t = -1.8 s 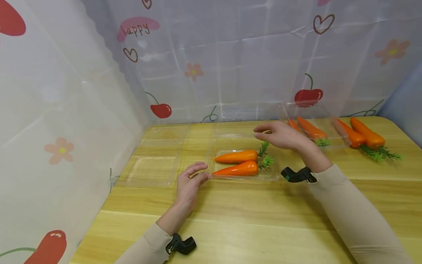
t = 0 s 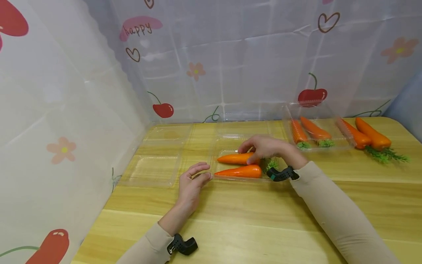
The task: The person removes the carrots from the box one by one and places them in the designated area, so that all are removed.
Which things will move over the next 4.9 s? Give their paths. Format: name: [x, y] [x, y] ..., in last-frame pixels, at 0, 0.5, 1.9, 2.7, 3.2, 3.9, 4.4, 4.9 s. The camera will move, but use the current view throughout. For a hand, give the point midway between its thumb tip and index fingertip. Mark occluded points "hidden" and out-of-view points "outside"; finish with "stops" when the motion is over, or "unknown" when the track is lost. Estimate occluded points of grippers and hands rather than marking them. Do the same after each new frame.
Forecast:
orange toy carrot: [241, 158] [241, 159] [260, 128] [293, 125] [316, 119] [361, 113] [386, 114] [398, 118]
right hand: [244, 158] [243, 159] [260, 127] [293, 123] [318, 119] [360, 112] [391, 112] [407, 116]

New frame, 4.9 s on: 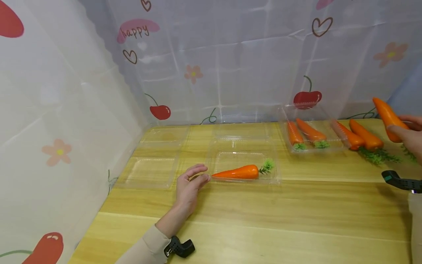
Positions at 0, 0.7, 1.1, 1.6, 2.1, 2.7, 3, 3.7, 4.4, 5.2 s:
orange toy carrot: [390, 120] [385, 133] [383, 137] stops
right hand: [398, 118] [393, 133] [393, 137] [398, 136] [395, 123] [366, 107] [345, 108] [303, 128] [269, 147] [247, 157]

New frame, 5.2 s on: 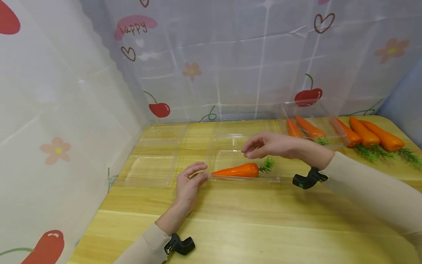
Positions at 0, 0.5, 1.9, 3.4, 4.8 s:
dark orange toy carrot: [240, 171] [240, 171] [240, 173] [247, 150] [313, 120]
right hand: [247, 155] [242, 161] [241, 174] [246, 149] [314, 117]

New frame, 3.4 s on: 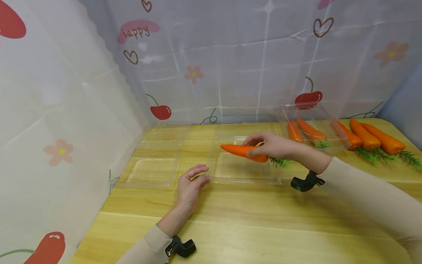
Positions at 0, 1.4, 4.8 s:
dark orange toy carrot: [248, 152] [313, 122] [404, 139]
right hand: [247, 151] [314, 119] unknown

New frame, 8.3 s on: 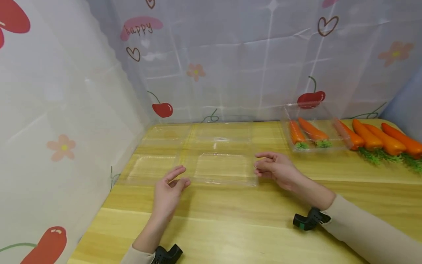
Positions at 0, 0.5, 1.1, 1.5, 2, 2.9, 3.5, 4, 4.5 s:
open clear plastic clamshell box: [222, 154] [215, 155] stops
left hand: [188, 174] [182, 175] [183, 173] [197, 169] [224, 163] [266, 140] [277, 127] [278, 127] [283, 127]
right hand: [258, 160] [249, 161] [247, 161] [257, 160] [279, 160] [312, 155] [316, 151] [314, 151] [315, 155]

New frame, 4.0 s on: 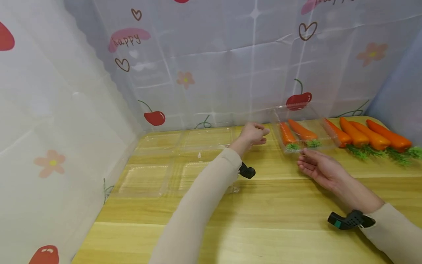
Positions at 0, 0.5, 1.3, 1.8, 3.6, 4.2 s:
closed clear plastic box with two carrots: [303, 129] [301, 131] [297, 136] [293, 138] [299, 147] [301, 152]
left hand: [269, 129] [273, 129] [266, 133] [263, 135] [268, 157] [271, 172]
right hand: [304, 151] [305, 154] [310, 159] [304, 163] [342, 163] [345, 160]

